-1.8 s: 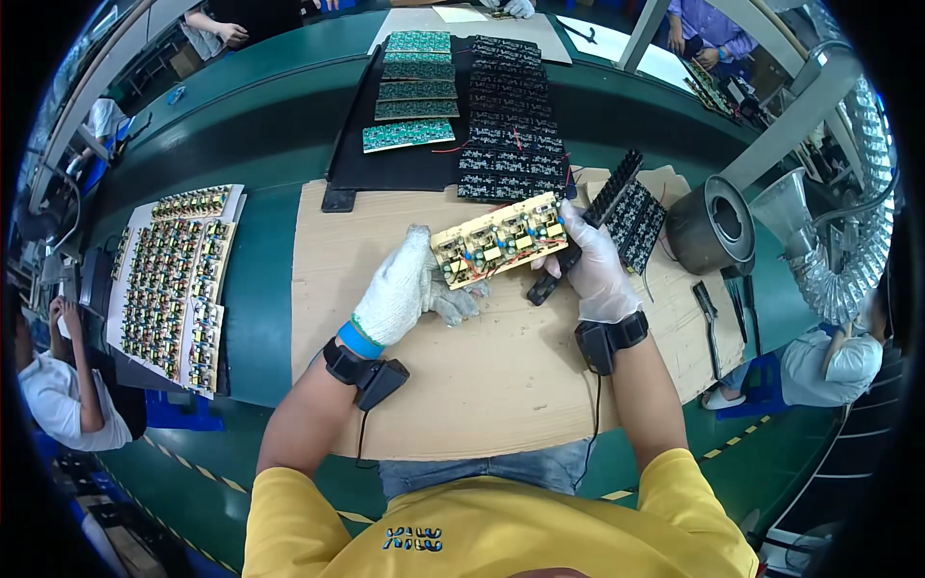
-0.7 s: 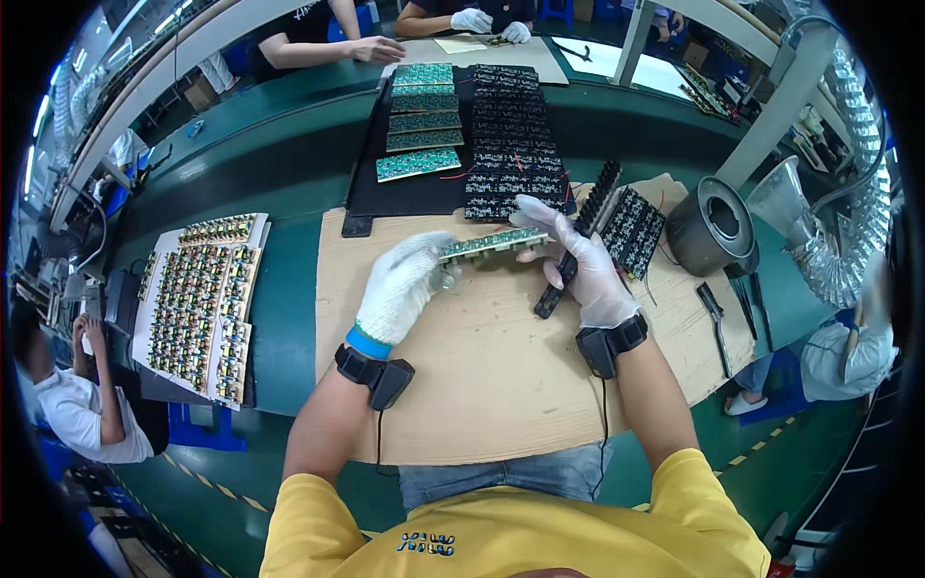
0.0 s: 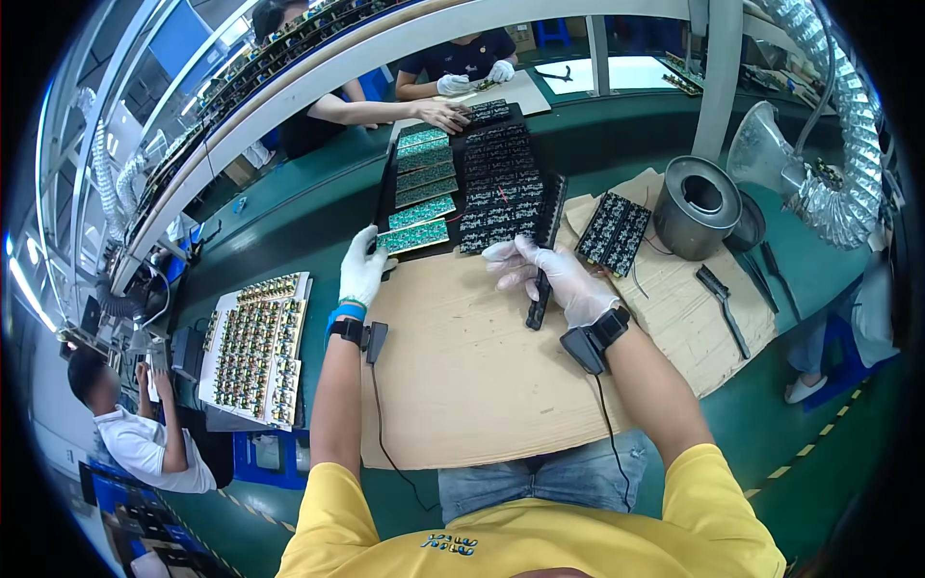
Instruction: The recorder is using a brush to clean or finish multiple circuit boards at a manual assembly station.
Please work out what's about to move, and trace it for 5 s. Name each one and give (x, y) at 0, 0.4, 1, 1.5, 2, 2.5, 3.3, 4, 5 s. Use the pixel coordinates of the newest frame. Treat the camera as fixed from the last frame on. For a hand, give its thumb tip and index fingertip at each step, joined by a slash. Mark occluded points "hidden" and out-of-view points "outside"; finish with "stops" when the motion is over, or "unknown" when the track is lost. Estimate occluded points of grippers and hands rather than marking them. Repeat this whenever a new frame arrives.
black hand brush: (546, 249) (546, 246) (547, 246) (549, 246) (546, 247) (564, 230) (563, 232) stops
left hand: (383, 246)/(379, 226) (403, 250)/(405, 226) (415, 245)/(428, 219) (420, 249)/(429, 210) (421, 241)/(430, 203) (501, 252)/(501, 207) (507, 243)/(506, 206) (485, 287)/(491, 271) (480, 298)/(494, 301)
right hand: (521, 233)/(497, 254) (519, 235)/(495, 257) (515, 239)/(498, 262) (517, 240)/(498, 263) (515, 241)/(497, 265) (540, 221)/(527, 249) (538, 220)/(528, 251) (530, 227)/(524, 253) (535, 232)/(527, 257)

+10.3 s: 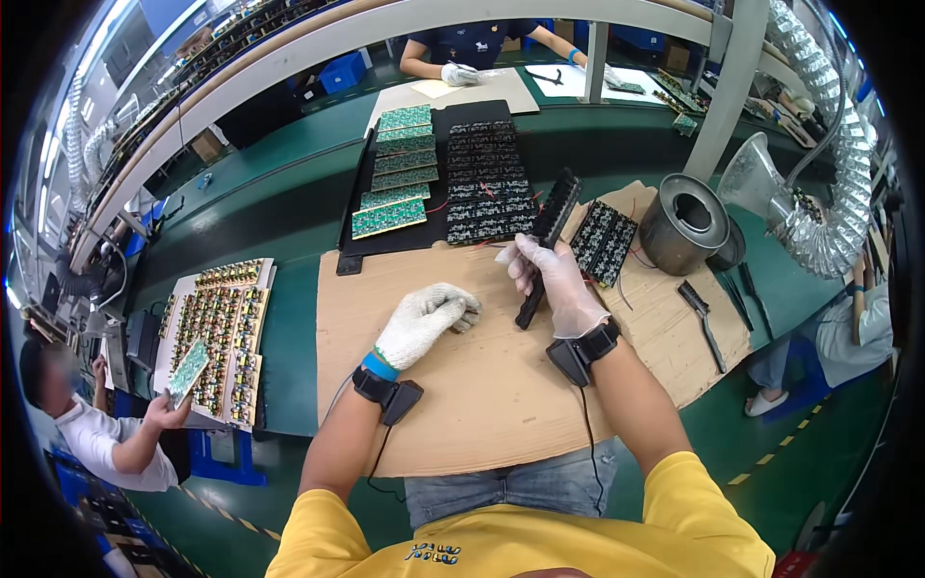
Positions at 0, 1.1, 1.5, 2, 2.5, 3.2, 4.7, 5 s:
black hand brush: (548, 241) (552, 240) (547, 249) (511, 271) (512, 371) (509, 389) (592, 344) (592, 346)
green circuit board: (188, 370) (290, 396) (288, 397) (468, 370) (454, 370) (461, 370) (462, 345) (417, 279)
left hand: (460, 303)/(474, 305) (304, 408)/(294, 378) (287, 431)/(273, 394) (446, 388)/(433, 340) (470, 402)/(436, 347) (472, 405)/(440, 351) (404, 360)/(450, 352) (376, 300)/(386, 272)
right hand: (520, 234)/(508, 258) (524, 231)/(510, 254) (521, 234)/(507, 255) (517, 271)/(508, 282) (518, 396)/(525, 377) (527, 392)/(533, 366) (600, 334)/(573, 341) (603, 335)/(575, 345)

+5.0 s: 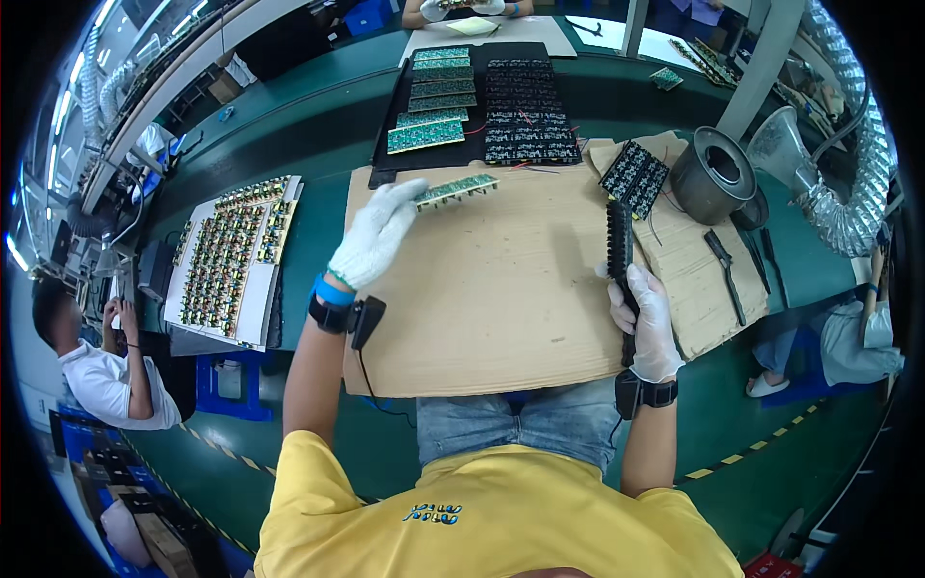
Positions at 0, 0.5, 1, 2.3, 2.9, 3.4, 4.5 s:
black hand brush: (622, 275) (624, 274) (623, 274) (603, 298) (604, 279) (616, 274) (526, 342)
green circuit board: (455, 191) (432, 159) (434, 148) (427, 142) stops
green circuit board: (665, 78) (665, 78) (665, 78) (649, 77) (680, 88) (536, 285) (539, 283)
left hand: (411, 209)/(423, 185) (398, 172)/(402, 145) (410, 163)/(410, 138) (624, 91)/(603, 79) (582, 103)/(567, 68) (483, 328)/(464, 280) (524, 337)/(504, 274)
right hand: (634, 264)/(605, 272) (635, 269)/(606, 277) (635, 269)/(603, 275) (611, 303)/(595, 294) (605, 294)/(583, 283) (624, 275)/(594, 271) (583, 345)/(567, 296)

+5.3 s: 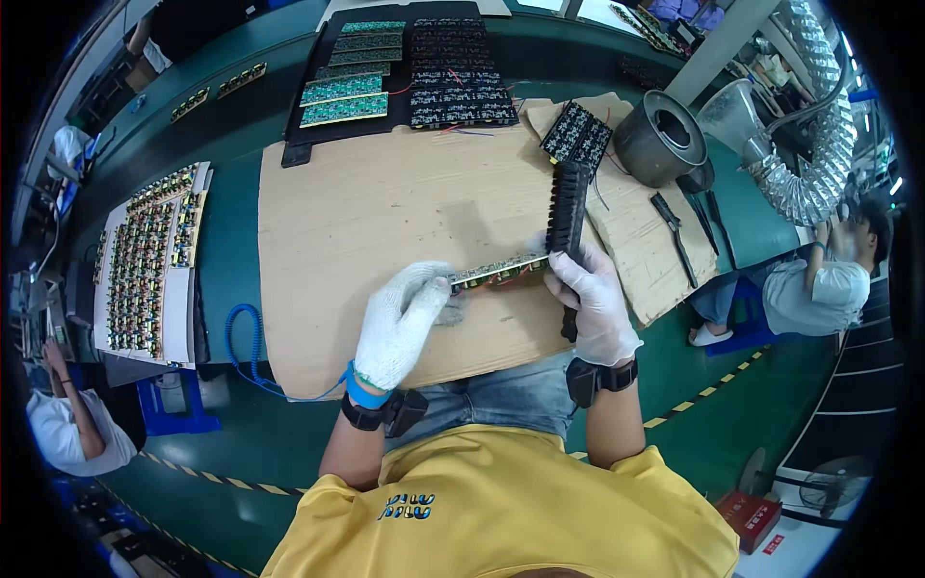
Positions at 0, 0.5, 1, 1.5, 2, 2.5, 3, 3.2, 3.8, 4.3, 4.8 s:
black hand brush: (568, 243) (561, 256) (563, 259) (568, 261) (562, 262) (557, 262) (557, 264) (555, 264) (552, 266) (545, 275) (546, 286)
green circuit board: (499, 272) (474, 268) (474, 272) (467, 276) (350, 129) (348, 135) (353, 123) (353, 121) (351, 115) (362, 115) (362, 115)
left hand: (445, 285)/(440, 274) (403, 242)/(435, 276) (393, 243)/(427, 274) (400, 266)/(421, 249) (308, 145)/(314, 119) (322, 157)/(327, 116) (324, 144)/(324, 112) (324, 140)/(323, 110) (324, 127)/(319, 101) (387, 56)/(385, 47) (392, 38)/(382, 38)
right hand: (555, 250)/(547, 241) (550, 256)/(532, 252) (557, 259)/(533, 253) (562, 266)/(535, 255) (553, 270)/(529, 258) (548, 272)/(526, 262) (549, 274)/(527, 264) (548, 275)/(526, 266) (545, 277)/(523, 270) (538, 298)/(524, 291) (540, 309)/(523, 291)

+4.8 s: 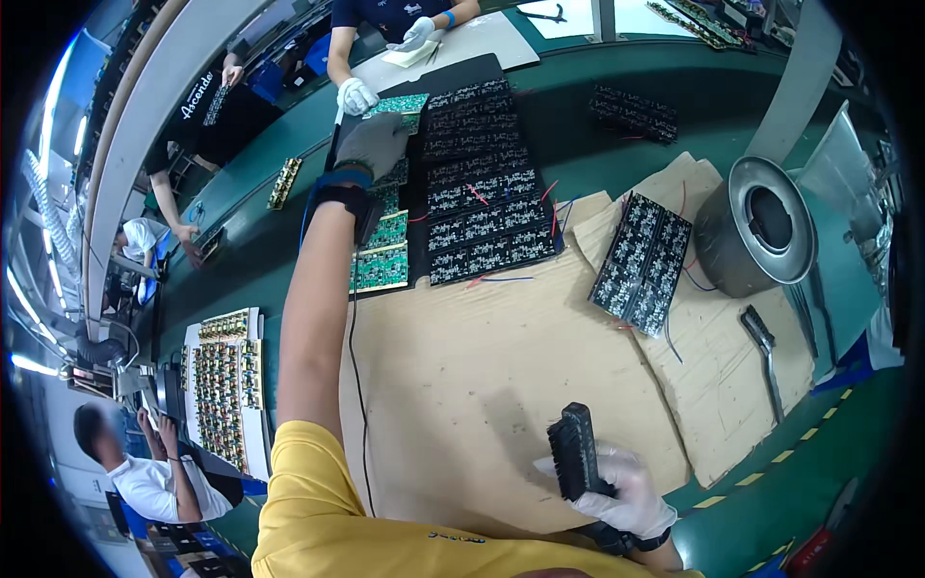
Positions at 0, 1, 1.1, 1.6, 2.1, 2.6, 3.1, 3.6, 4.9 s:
green circuit board: (371, 200) (371, 200) (371, 200) (371, 200) (382, 196) (362, 174) stops
green circuit board: (383, 231) (383, 231) (383, 231) (383, 231) (383, 231) (383, 231) (364, 200) (361, 191) (361, 191)
green circuit board: (379, 269) (379, 269) (379, 269) (379, 269) (379, 269) (379, 269) (379, 269) (355, 226) (367, 223)
left hand: (402, 132)/(395, 130) (381, 153)/(377, 143) (377, 149)/(374, 140) (366, 162)/(374, 155) (374, 186)/(377, 174) (385, 216)/(374, 196) (380, 231)/(367, 204) (359, 241)/(359, 202) (522, 131)/(553, 96)

